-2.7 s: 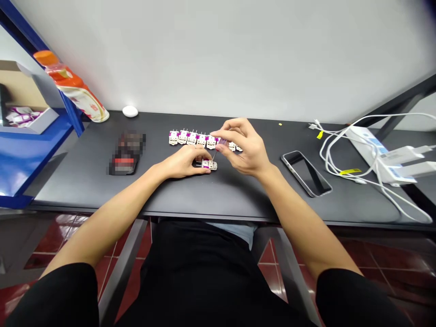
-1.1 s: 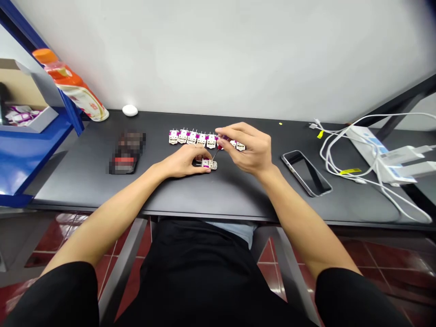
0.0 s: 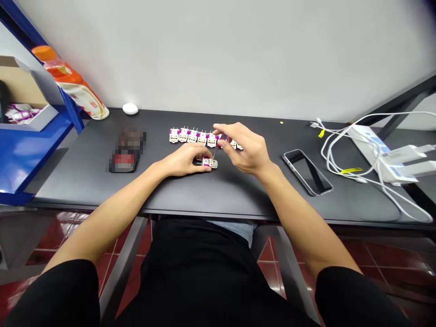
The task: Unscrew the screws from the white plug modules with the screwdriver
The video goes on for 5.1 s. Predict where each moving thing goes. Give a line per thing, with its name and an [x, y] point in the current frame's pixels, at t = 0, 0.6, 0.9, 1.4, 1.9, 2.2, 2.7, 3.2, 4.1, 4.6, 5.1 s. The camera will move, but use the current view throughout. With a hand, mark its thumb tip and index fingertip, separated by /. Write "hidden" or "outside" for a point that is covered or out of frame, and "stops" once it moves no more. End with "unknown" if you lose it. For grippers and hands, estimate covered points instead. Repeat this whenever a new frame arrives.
small purple-handled screwdriver: [219, 145] [221, 146] [223, 148] [224, 150] [226, 149] [226, 148] [226, 153] [227, 149] [224, 154] [221, 159] [222, 158]
right hand: [220, 143]/[209, 128] [225, 141]/[212, 137] [226, 140]/[216, 141] [227, 142]/[221, 144] [228, 141]/[220, 138] [230, 144]/[220, 142] [229, 148]/[219, 145] [220, 147]/[218, 146] [218, 148]/[214, 145] [221, 154]/[212, 156] [219, 151]/[211, 154]

